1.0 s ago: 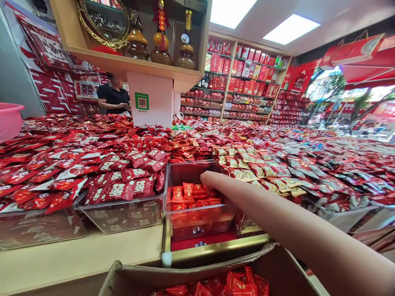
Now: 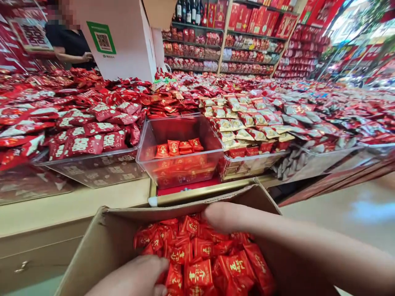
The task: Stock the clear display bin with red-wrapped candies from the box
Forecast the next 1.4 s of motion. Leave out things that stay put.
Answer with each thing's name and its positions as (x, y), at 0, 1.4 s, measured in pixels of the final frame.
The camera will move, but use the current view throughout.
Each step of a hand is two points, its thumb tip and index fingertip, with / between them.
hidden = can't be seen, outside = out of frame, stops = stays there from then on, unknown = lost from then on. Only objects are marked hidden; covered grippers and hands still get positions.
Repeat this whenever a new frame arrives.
left hand: (162, 288)/(166, 284) (166, 213)/(177, 223)
right hand: (214, 230)/(213, 233) (174, 227)/(174, 232)

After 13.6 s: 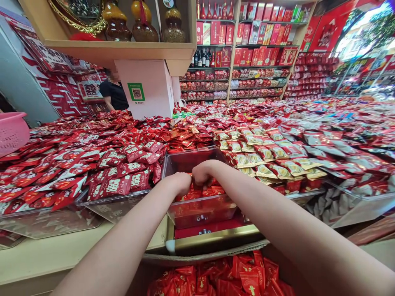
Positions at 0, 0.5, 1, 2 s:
right hand: (201, 189)/(198, 192) (203, 192)/(200, 200) (199, 200)/(198, 198) (195, 201)/(195, 198)

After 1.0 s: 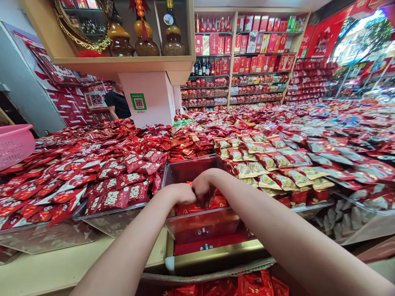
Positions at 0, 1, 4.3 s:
right hand: (200, 211)/(200, 209) (196, 213)/(197, 209) (174, 205)/(168, 206)

